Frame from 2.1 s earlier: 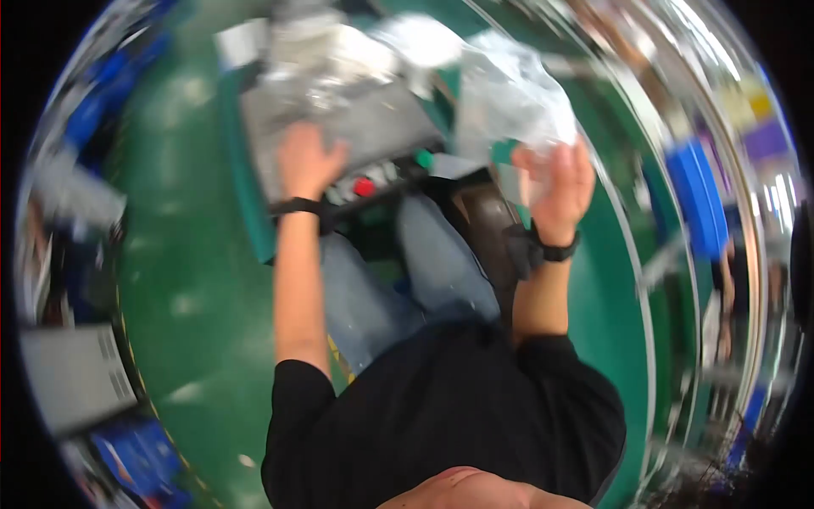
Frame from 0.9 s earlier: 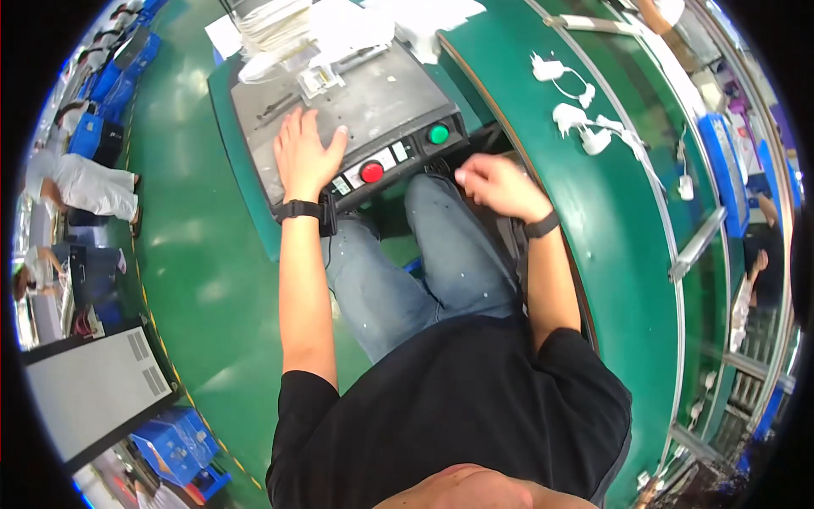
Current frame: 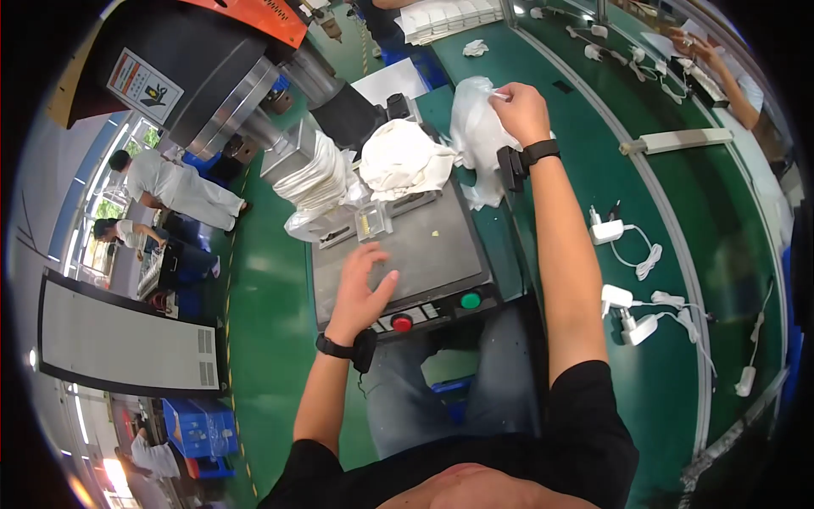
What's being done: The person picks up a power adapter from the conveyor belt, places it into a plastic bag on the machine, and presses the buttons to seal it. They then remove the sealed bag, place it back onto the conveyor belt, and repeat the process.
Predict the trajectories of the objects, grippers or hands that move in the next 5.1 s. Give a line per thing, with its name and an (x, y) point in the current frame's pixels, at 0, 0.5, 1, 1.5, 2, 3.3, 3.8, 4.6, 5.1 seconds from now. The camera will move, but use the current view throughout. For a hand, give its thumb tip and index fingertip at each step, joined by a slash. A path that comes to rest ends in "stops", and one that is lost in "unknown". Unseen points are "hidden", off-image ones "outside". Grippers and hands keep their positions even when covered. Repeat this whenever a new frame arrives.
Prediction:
clear plastic bag: (478, 125) (506, 87) (608, 19) (375, 407) (377, 332) (389, 240) (406, 232) (422, 239) (389, 247)
white power adapter: (745, 380) (745, 380) (745, 380) (745, 380) (745, 380) (745, 380) (744, 412) hidden (396, 220)
left hand: (394, 276)/(383, 251) (507, 157)/(481, 133) (486, 293)/(490, 274) (372, 406)/(384, 368) (364, 329)/(371, 320) (370, 241)/(362, 209) (385, 217)/(376, 184) (390, 229)/(382, 203) (391, 231)/(375, 188)
right hand: (495, 98)/(499, 97) (536, 48)/(530, 61) (507, 54)/(527, 50) (367, 396)/(373, 388) (400, 298)/(394, 292) (406, 243)/(417, 219) (750, 396)/(750, 396) unknown

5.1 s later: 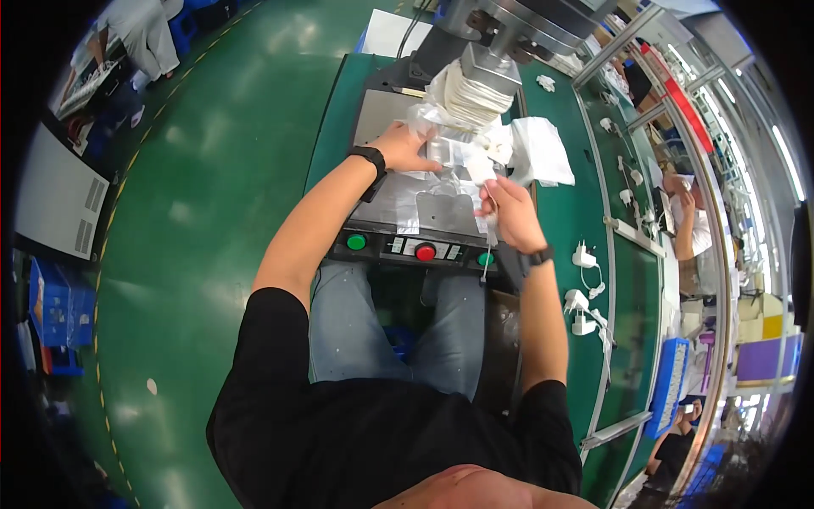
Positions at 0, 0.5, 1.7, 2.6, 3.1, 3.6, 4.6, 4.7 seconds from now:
clear plastic bag: (430, 181) (417, 182) (434, 163) stops
white power adapter: (478, 168) (443, 147) (429, 148) (429, 148) (439, 159) (320, 263) (316, 272) (325, 267)
white power adapter: (584, 327) (584, 327) (584, 327) (579, 320) (555, 271) (445, 149) (461, 163) (461, 163)
left hand: (439, 169)/(438, 126) (435, 174)/(433, 138) (353, 250)/(355, 245) (398, 159)/(405, 164) (431, 180)/(443, 184) (352, 264)/(366, 282) (355, 258)/(385, 270) (363, 252)/(393, 265)
right hand: (492, 181)/(482, 185) (440, 164)/(446, 152) (458, 265)/(463, 263) (581, 326)/(586, 311) (562, 278)/(546, 270) (436, 163)/(446, 148) (592, 280)/(596, 269) (594, 287)/(597, 276)

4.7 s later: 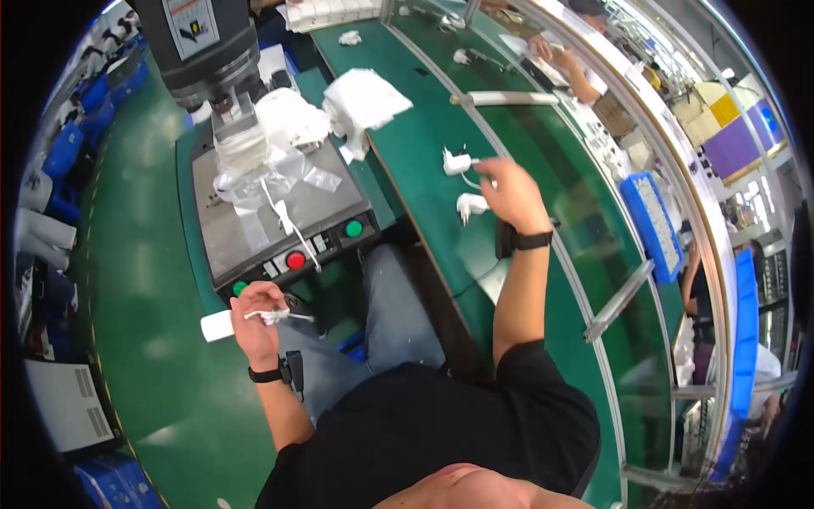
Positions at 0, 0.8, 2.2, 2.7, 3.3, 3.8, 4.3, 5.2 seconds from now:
white power adapter: (219, 326) (229, 213) (220, 338) (214, 340) (218, 283) hidden hidden hidden
white power adapter: (259, 172) (252, 175) (189, 314) (198, 312) (215, 250) hidden hidden hidden
white power adapter: (471, 205) (455, 151) (256, 174) (256, 174) (256, 174) (256, 172) hidden hidden
white power adapter: (457, 163) (457, 163) (457, 163) (457, 163) (456, 157) (424, 150) (266, 159) (257, 173)
bunch of white power adapters: hidden hidden hidden hidden hidden (226, 226) (217, 331) (227, 327)
left hand: (233, 298)/(262, 291) (252, 188)/(271, 183) (233, 303)/(253, 294) (227, 299)/(243, 291) (235, 229)/(249, 216) (251, 189)/(271, 181) (232, 295)/(239, 269) (247, 287)/(254, 284)
right hand: (474, 183)/(472, 170) (470, 169)/(461, 186) (281, 200)/(277, 174) (322, 241)/(323, 231) (466, 169)/(469, 154) (437, 169)/(428, 161) (276, 165)/(280, 167) (355, 213)/(360, 231)

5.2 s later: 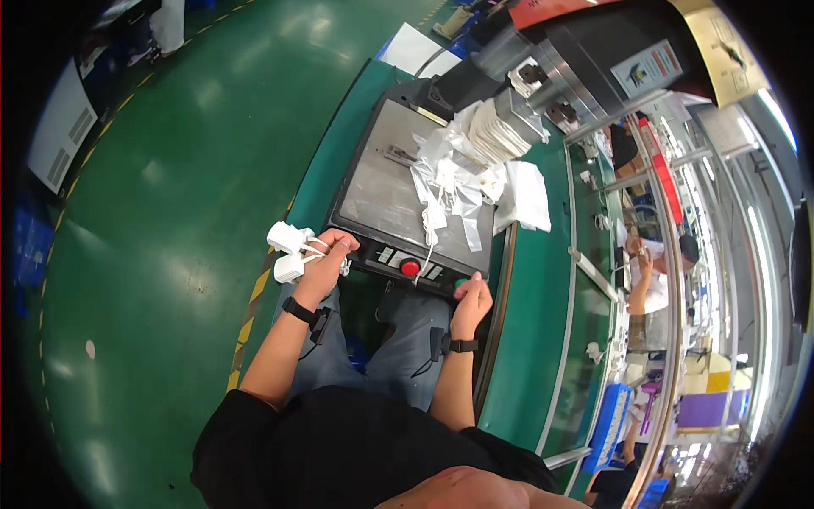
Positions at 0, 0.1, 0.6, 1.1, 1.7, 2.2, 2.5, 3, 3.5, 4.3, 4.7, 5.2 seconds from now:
white power adapter: (446, 173) (446, 173) (446, 173) hidden hidden (443, 178) (348, 153) hidden hidden hidden hidden hidden
bunch of white power adapters: (293, 249) (289, 251) (298, 294) (370, 232) (385, 186) (382, 205) (297, 259) (272, 272) (301, 251) (269, 294) (343, 203) (383, 189)
white power adapter: (593, 350) (593, 350) (593, 350) (583, 363) (602, 374) (566, 294) (463, 185) (447, 172) (461, 181) stops
white power adapter: hidden hidden hidden hidden hidden (579, 388) (579, 388) (579, 388) (579, 388) (581, 388) (589, 390) (625, 365)
left hand: (346, 240)/(352, 243) (344, 240)/(350, 243) (351, 248)/(341, 202) (441, 197)/(441, 181) (438, 185)/(446, 196) (422, 192)/(438, 202) (336, 209)/(368, 184) (323, 253)/(337, 254) (347, 235)/(351, 240) (313, 230)/(353, 190) (399, 193)/(410, 195) (437, 190)/(451, 200)
right hand: (472, 272)/(460, 284) (471, 277)/(457, 288) (480, 321)/(485, 307) (592, 360)/(605, 355) (603, 373)/(611, 375) (562, 311)/(551, 298) (478, 194)/(463, 199) (433, 188)/(447, 177) (476, 279)/(467, 285) (569, 382)/(592, 381) (576, 376)/(584, 379) (611, 365)/(621, 346)

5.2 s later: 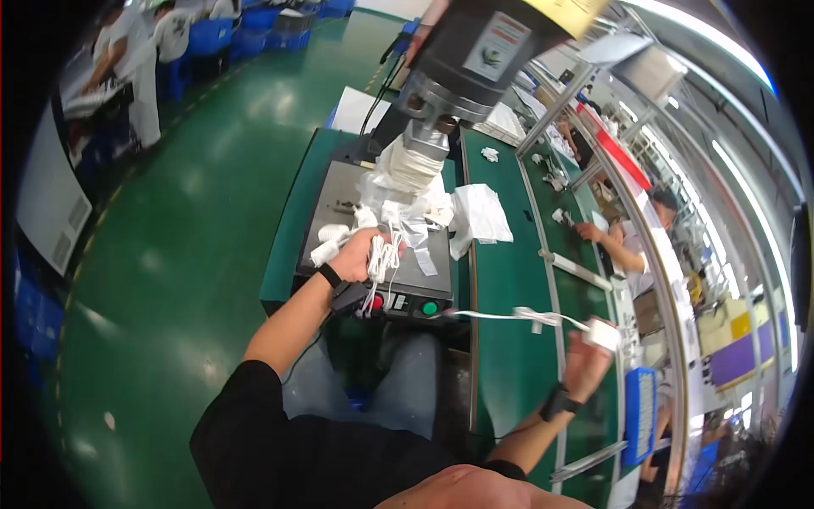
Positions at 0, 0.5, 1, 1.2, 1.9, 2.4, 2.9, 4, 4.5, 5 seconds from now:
bunch of white power adapters: (337, 242) (263, 269) (259, 330) (272, 313) (268, 306) (231, 302) (288, 240) (247, 296) (256, 311) (269, 304)
white power adapter: (603, 335) (400, 214) (390, 209) (390, 208) (391, 213) (391, 213) (391, 213) (237, 216) hidden hidden
white power adapter: hidden (576, 377) (576, 377) (576, 377) (576, 377) (576, 377) (577, 379) (401, 214) (395, 209) (390, 211)
left hand: (384, 231)/(399, 237) (269, 267)/(298, 234) (285, 307)/(299, 302) (305, 292)/(318, 289) (303, 282)/(315, 282) (306, 284)/(327, 277) (346, 230)/(354, 226) (256, 286)/(288, 249) (299, 296)/(311, 299) (310, 283)/(319, 290)
right hand: (598, 342)/(606, 320) (400, 215)/(408, 213) (392, 211)/(401, 209) (399, 215)/(406, 214) (411, 303)/(420, 311) (594, 309)/(594, 302) (572, 375)/(574, 381) (394, 214)/(404, 207) (400, 214)/(409, 207) (429, 312)/(424, 320)

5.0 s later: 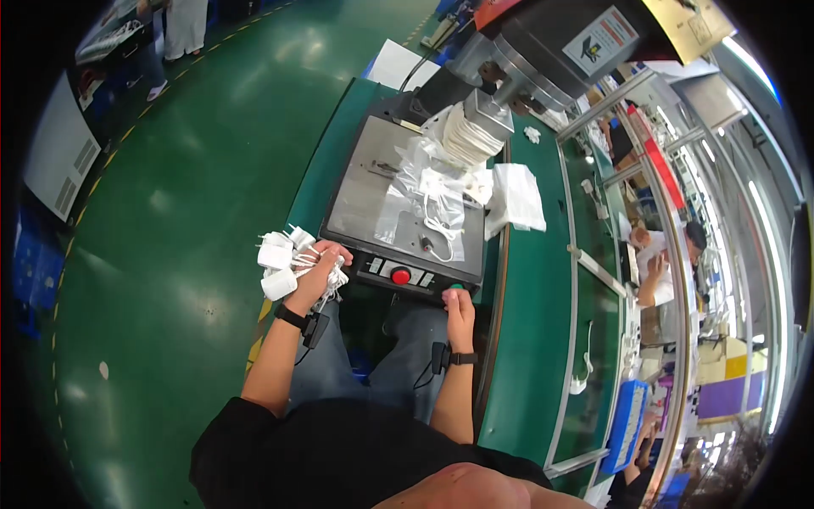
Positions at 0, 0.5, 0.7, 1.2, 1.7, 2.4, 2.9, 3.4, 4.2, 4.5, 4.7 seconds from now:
bunch of white power adapters: (285, 260) (285, 260) (298, 265) (374, 237) (598, 486) outside outside outside hidden hidden hidden
white power adapter: (432, 181) (432, 181) (432, 181) (432, 181) (432, 181) (432, 181) (432, 181) (434, 187) (125, 264) (224, 251) (261, 298)
white power adapter: (577, 384) (577, 384) (577, 384) (577, 384) (577, 384) (577, 384) (594, 393) (620, 368) (433, 176) stops
left hand: (336, 247)/(344, 254) (346, 252)/(351, 254) (380, 285)/(384, 285) (413, 237)/(456, 242) (441, 412)/(442, 417) (319, 300)/(318, 278) (390, 270)/(396, 261) (424, 206)/(428, 207) (188, 225)/(201, 188) (238, 246)/(257, 239) (305, 252)/(322, 252)
right hand: (454, 294)/(446, 301) (408, 306)/(417, 290) (352, 348)/(355, 277) (513, 335)/(496, 337) (635, 478)/(623, 479) (597, 439)/(596, 434) (588, 399)/(600, 389) (606, 383)/(622, 354) (426, 190)/(432, 183) (421, 201)/(432, 188) (421, 205)/(433, 191)

